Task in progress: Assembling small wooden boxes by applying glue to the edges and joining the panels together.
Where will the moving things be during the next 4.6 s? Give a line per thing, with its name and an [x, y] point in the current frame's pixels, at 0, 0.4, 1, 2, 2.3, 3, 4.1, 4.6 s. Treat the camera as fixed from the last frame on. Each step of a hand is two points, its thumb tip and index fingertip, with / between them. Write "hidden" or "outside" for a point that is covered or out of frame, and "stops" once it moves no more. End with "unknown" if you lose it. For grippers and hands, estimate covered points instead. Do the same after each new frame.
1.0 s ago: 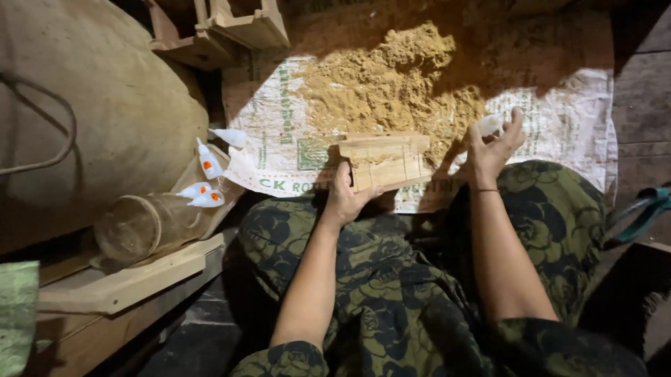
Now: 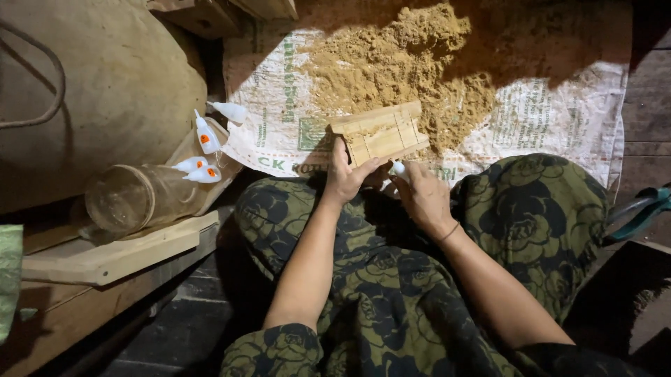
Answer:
small white glue bottle: [401, 171] [396, 176] [397, 170] [385, 141] [363, 139] [353, 140] [346, 138] [354, 138]
left hand: [366, 167]/[349, 142] [375, 162]/[343, 138] [369, 166]/[349, 142] [342, 157]/[350, 133] [339, 146]/[360, 120] [337, 150]/[354, 121] [335, 145]/[353, 117] [340, 140]/[346, 119]
right hand: [394, 181]/[404, 167] [398, 193]/[403, 175] [390, 180]/[400, 170] [383, 152]/[388, 138] [366, 149]/[369, 135] [367, 148]/[365, 140] [357, 150]/[351, 140] [374, 152]/[363, 139]

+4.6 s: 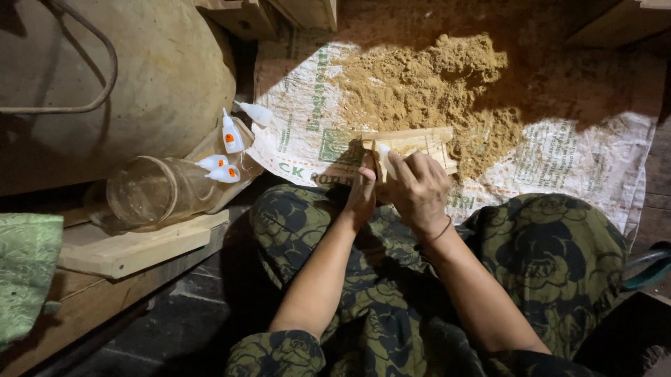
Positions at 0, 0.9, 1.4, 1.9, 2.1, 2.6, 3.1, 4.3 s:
small wooden box: [409, 149] [398, 157] [402, 156] [399, 157] [399, 157] [400, 157] [401, 157] [405, 151]
small white glue bottle: [384, 156] [408, 153] [435, 149] [426, 154] [426, 152] [436, 152] [448, 151] [534, 136]
left hand: [372, 157]/[377, 136] [361, 165]/[371, 147] [360, 165]/[366, 152] [357, 168]/[363, 152] [356, 170]/[364, 152] [357, 171]/[369, 151] [356, 168]/[364, 150] [410, 183]/[386, 155]
right hand: [401, 172]/[393, 159] [416, 162]/[411, 156] [440, 158]/[440, 151] [427, 160]/[431, 153] [429, 160]/[431, 152] [440, 159]/[441, 151] [450, 157]/[454, 149] [522, 145]/[540, 140]

